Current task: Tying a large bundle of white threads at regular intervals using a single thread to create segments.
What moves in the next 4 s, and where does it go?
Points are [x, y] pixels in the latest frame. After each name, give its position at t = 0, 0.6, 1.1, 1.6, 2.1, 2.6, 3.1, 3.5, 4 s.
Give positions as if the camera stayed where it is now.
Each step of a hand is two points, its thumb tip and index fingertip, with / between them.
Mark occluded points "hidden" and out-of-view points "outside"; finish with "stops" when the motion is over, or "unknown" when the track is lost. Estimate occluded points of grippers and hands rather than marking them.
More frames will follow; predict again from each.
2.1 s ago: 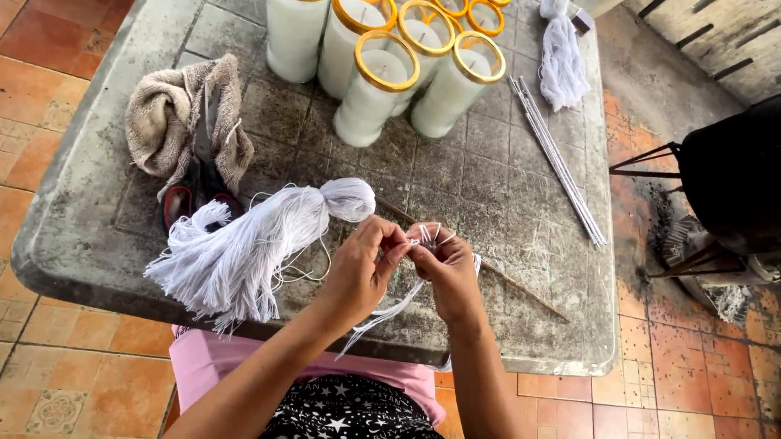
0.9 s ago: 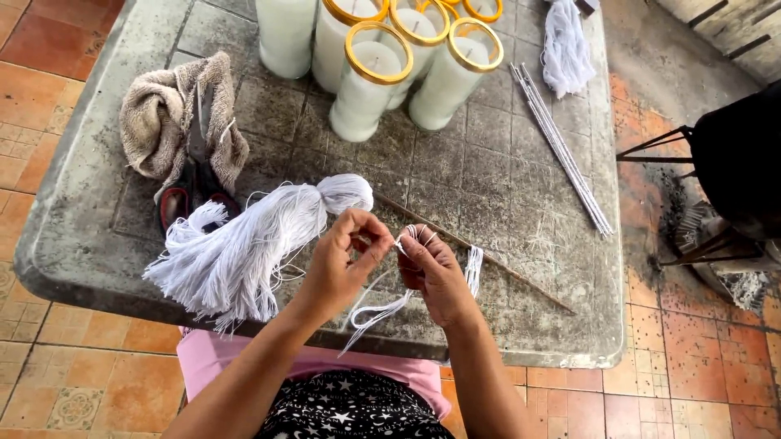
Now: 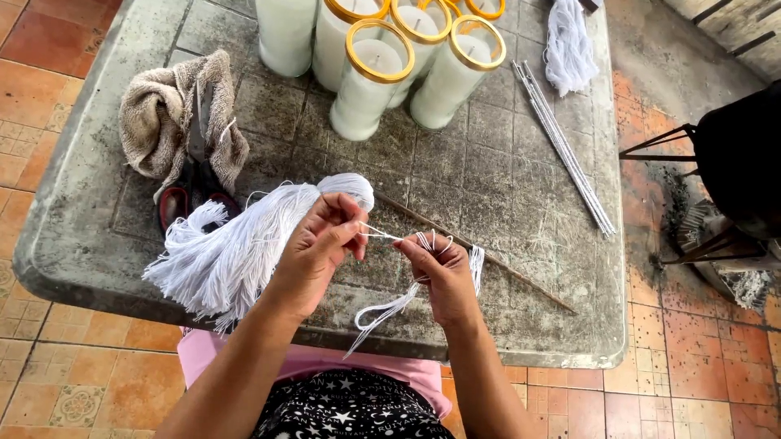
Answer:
small bunch of white threads: [395, 300] [390, 288] [397, 243] [385, 274] [391, 269] [389, 273] stops
left hand: [357, 226]/[357, 212] [380, 241]/[395, 226] [401, 240]/[398, 230] [399, 239]/[395, 245] [383, 258]/[385, 252] [376, 249]/[376, 249] [390, 254]/[384, 254] [386, 255]/[382, 254] [396, 254]/[389, 253]
right hand: [402, 243]/[401, 244] [377, 250]/[378, 239] [449, 209]/[394, 195] [421, 227]/[383, 208] [401, 249]/[409, 205] [389, 256]/[406, 209] [388, 264]/[396, 215] [390, 256]/[396, 215] [396, 251]/[405, 216]

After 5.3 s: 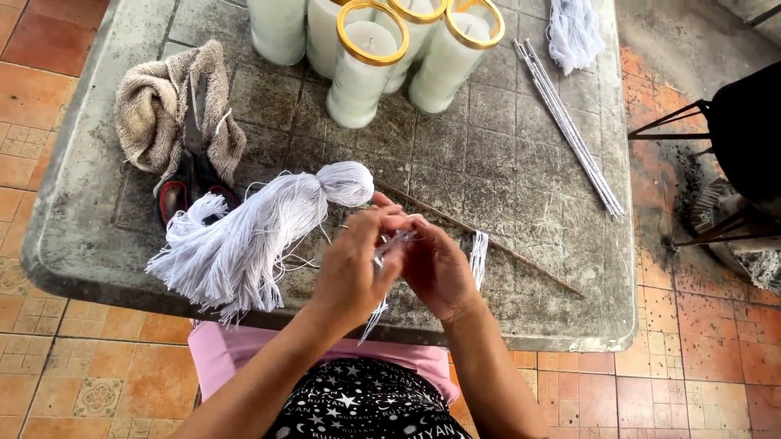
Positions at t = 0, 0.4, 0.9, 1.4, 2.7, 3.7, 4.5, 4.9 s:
small bunch of white threads: [383, 259] [419, 253] [361, 258] [443, 387] [445, 256] [444, 257] [445, 260] [431, 250]
left hand: [393, 244]/[397, 230] [353, 294]/[357, 294] [322, 214]/[334, 203] [330, 205]/[343, 194] [346, 278]/[353, 268] [353, 251]/[344, 249] [358, 258]/[345, 259] [382, 262]/[397, 262]
right hand: [420, 221]/[387, 222] [500, 196]/[486, 179] [345, 205]/[351, 209] [498, 416]/[530, 398] [366, 244]/[376, 238] [370, 279]/[380, 266] [357, 268]/[362, 249] [428, 221]/[438, 238]

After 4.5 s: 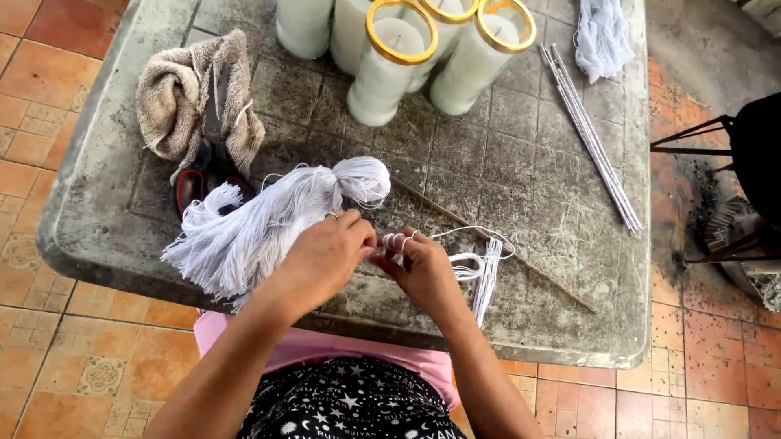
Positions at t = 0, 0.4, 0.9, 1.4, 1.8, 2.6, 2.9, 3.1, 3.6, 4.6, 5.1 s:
small bunch of white threads: [461, 261] [450, 250] [458, 230] [427, 224] [430, 257] [421, 252] [419, 252] [414, 262] [407, 264] [413, 258] [413, 238]
left hand: [374, 252]/[360, 253] [402, 258]/[414, 260] [379, 234]/[382, 236] [382, 262]/[397, 260] [410, 257]/[410, 246] [405, 234]/[405, 237] [406, 243]/[412, 245] [409, 244]/[408, 244] [393, 232]/[393, 236] [402, 237]/[396, 242] [408, 241]/[418, 242]
right hand: [372, 263]/[378, 244] [448, 221]/[458, 238] [433, 233]/[450, 251] [404, 229]/[404, 230] [418, 263]/[420, 249] [414, 249]/[418, 248] [423, 245]/[422, 249] [427, 241]/[420, 249] [422, 245]/[411, 247] [402, 248]/[407, 243] [442, 224]/[390, 215]

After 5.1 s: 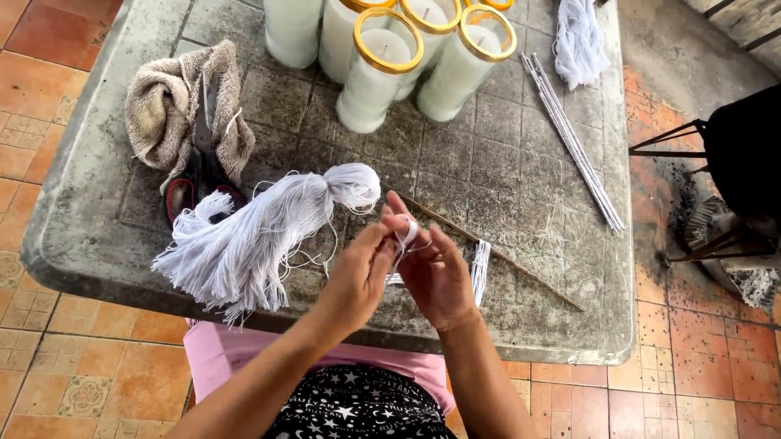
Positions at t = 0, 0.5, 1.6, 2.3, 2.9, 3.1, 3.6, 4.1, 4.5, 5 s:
small bunch of white threads: [404, 241] [409, 267] [373, 226] [368, 223] [391, 241] [443, 307] [433, 246] [465, 261] [440, 250] [442, 252]
left hand: [399, 245]/[409, 246] [368, 298]/[366, 320] [347, 201]/[351, 198] [342, 205]/[345, 200] [344, 204]/[354, 197] [344, 205]/[351, 190] [393, 257]/[414, 242] [333, 260]/[337, 256] [368, 270]/[359, 262] [367, 264]/[360, 260]
right hand: [431, 228]/[381, 220] [462, 211]/[452, 200] [365, 202]/[370, 199] [358, 202]/[361, 199] [410, 277]/[411, 277] [480, 382]/[505, 379] [450, 217]/[456, 220] [497, 217]/[500, 220] [412, 236]/[390, 233] [374, 262]/[376, 258]

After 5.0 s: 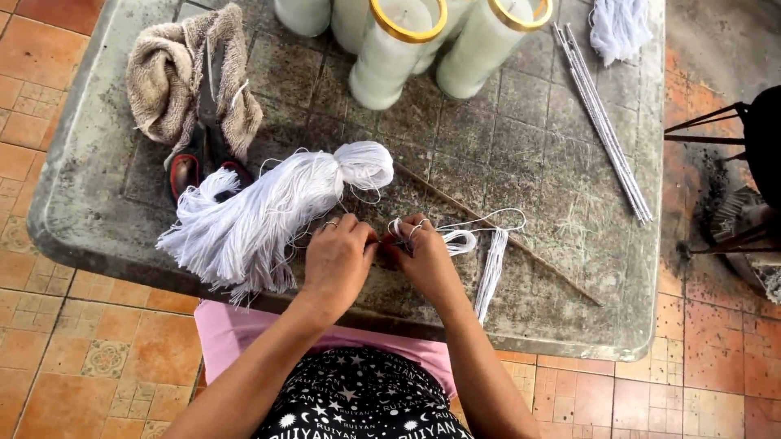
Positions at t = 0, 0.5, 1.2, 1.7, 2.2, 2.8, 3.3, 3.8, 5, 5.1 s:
small bunch of white threads: [454, 240] [455, 240] [453, 238] [449, 233] [488, 254] [497, 246] [459, 227] [449, 209] [441, 246] [439, 248]
left hand: [375, 250]/[368, 246] [357, 233]/[347, 236] [349, 232]/[340, 234] [361, 232]/[352, 239] [410, 244]/[420, 257] [360, 211]/[374, 198] [398, 227]/[410, 222] [409, 258]/[415, 259] [419, 266]/[417, 259] [415, 263]/[414, 255]
right hand: [382, 248]/[385, 244] [385, 248]/[388, 245] [385, 248]/[390, 246] [375, 238]/[375, 232] [520, 194]/[522, 204] [607, 229]/[589, 239] [406, 239]/[408, 224] [418, 211]/[421, 213] [417, 260]/[423, 249] [418, 270]/[422, 256]

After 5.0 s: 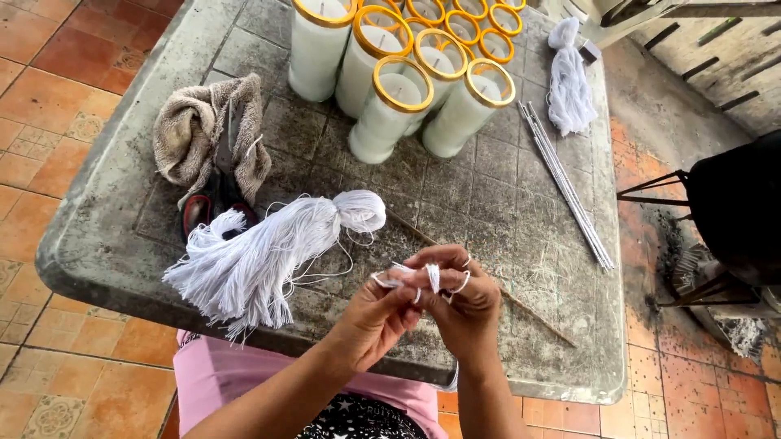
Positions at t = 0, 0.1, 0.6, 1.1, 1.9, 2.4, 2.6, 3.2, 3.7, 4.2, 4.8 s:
small bunch of white threads: [430, 277] [428, 278] [414, 286] [412, 295] [410, 296] [407, 296] [406, 295] [407, 292] [409, 291] [413, 284] [396, 278]
left hand: [410, 296]/[407, 290] [407, 292]/[406, 286] [402, 288]/[397, 286] [405, 261]/[404, 263] [400, 266]/[403, 267] [388, 261]/[394, 271] [387, 261]/[394, 271] [390, 258]/[387, 268] [382, 250]/[384, 259] [403, 269]/[400, 278] [391, 247]/[394, 249]
right hand: [410, 288]/[415, 277] [411, 296]/[414, 283] [414, 270]/[416, 267] [413, 273]/[416, 274] [422, 262]/[414, 268] [411, 263]/[405, 271] [402, 269]/[402, 274] [414, 265]/[405, 266] [409, 265]/[403, 262] [417, 263]/[403, 258] [420, 264]/[415, 279]

